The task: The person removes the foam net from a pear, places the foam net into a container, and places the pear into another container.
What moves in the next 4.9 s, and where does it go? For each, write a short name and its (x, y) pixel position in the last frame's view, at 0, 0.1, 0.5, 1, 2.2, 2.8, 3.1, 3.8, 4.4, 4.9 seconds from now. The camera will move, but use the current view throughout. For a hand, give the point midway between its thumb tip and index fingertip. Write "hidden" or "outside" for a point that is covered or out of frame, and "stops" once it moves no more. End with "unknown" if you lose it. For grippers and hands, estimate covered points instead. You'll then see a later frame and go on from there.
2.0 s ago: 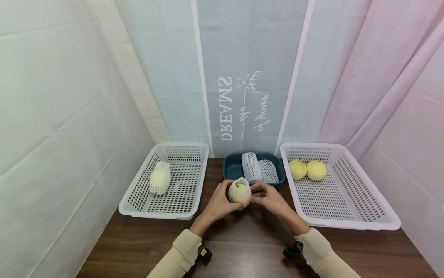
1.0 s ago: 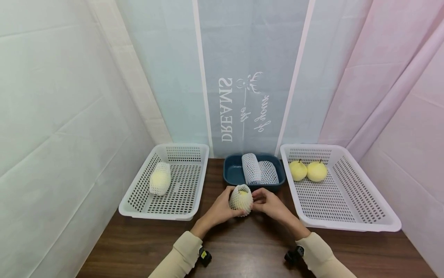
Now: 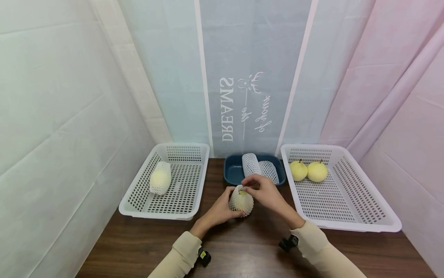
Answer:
yellow pear: (242, 202) (242, 201) (243, 202) (242, 201) (243, 202) (243, 200) (243, 199) (244, 195) (244, 192) (245, 189)
right hand: (247, 188) (245, 189) (244, 194) (243, 199) (245, 202) (247, 200) (246, 199) (247, 195) (248, 192) (248, 190)

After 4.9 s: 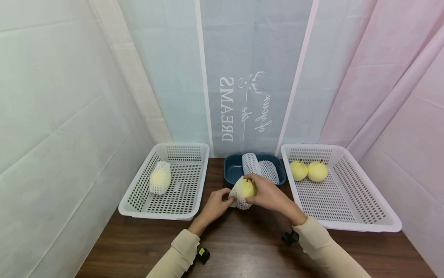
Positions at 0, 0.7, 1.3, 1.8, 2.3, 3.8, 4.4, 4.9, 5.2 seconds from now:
yellow pear: (246, 189) (248, 186) (250, 181) (253, 176) (256, 171) (272, 160) (280, 159) (287, 160) (290, 160)
white foam net: (238, 196) (239, 195) (240, 193) (242, 192) (242, 189) (240, 176) (239, 172) (240, 169) (241, 167)
left hand: (239, 199) (240, 196) (240, 195) (239, 194) (238, 193) (236, 185) (236, 180) (237, 176) (238, 173)
right hand: (248, 190) (249, 187) (251, 182) (254, 177) (258, 171) (274, 159) (283, 159) (290, 159) (293, 160)

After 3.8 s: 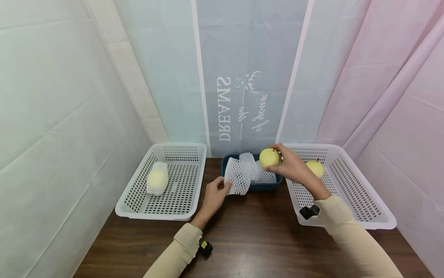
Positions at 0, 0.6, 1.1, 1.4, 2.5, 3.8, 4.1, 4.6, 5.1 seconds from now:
yellow pear: (269, 159) (278, 159) (284, 159) (287, 160) (296, 162) (298, 173) (298, 176) (298, 181) (299, 183)
white foam net: (238, 176) (237, 172) (238, 168) (238, 167) (242, 162) (243, 162) (243, 163) (249, 164) (248, 165)
left hand: (234, 185) (234, 179) (235, 176) (236, 173) (239, 166) (238, 163) (242, 163) (255, 168) (254, 171)
right hand: (271, 159) (280, 158) (287, 158) (290, 159) (300, 161) (300, 173) (301, 176) (301, 183) (302, 184)

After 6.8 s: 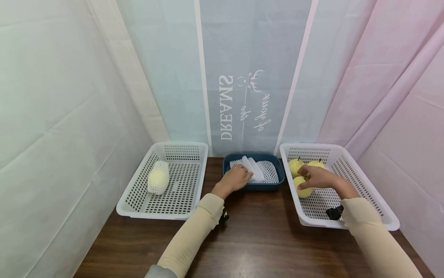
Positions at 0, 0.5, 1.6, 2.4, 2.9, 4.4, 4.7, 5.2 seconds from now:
left hand: (254, 176) (248, 170) (246, 164) (237, 160) (229, 159) (202, 154) (196, 154) (184, 155)
right hand: (303, 182) (303, 174) (291, 168) (270, 169) (253, 170) (223, 173) (218, 175) (212, 178)

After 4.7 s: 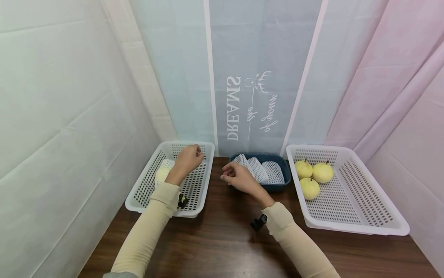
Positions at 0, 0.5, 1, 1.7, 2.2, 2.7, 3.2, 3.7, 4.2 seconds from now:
pear wrapped in white foam net: (164, 174) (164, 174) (164, 174) (164, 174) (172, 176) (175, 174) (176, 175) stops
left hand: (202, 154) (191, 154) (182, 155) (177, 158) (177, 161) (180, 166) (181, 170) stops
right hand: (225, 175) (218, 178) (215, 175) (212, 175) stops

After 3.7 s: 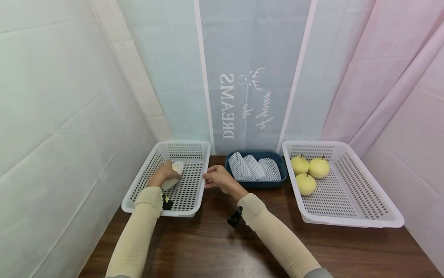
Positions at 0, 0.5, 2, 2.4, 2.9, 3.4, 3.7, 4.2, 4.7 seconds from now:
pear wrapped in white foam net: (172, 175) (173, 174) (177, 167) (180, 165) (182, 162) (186, 160) (187, 160) (188, 159) (192, 158)
left hand: (177, 172) (177, 172) (183, 162) (185, 160) (188, 158) (191, 156) (193, 156) (196, 156) (200, 155)
right hand: (206, 175) (206, 175) (206, 175) (206, 175) (206, 175) (206, 175) (206, 175) (209, 170) (209, 164)

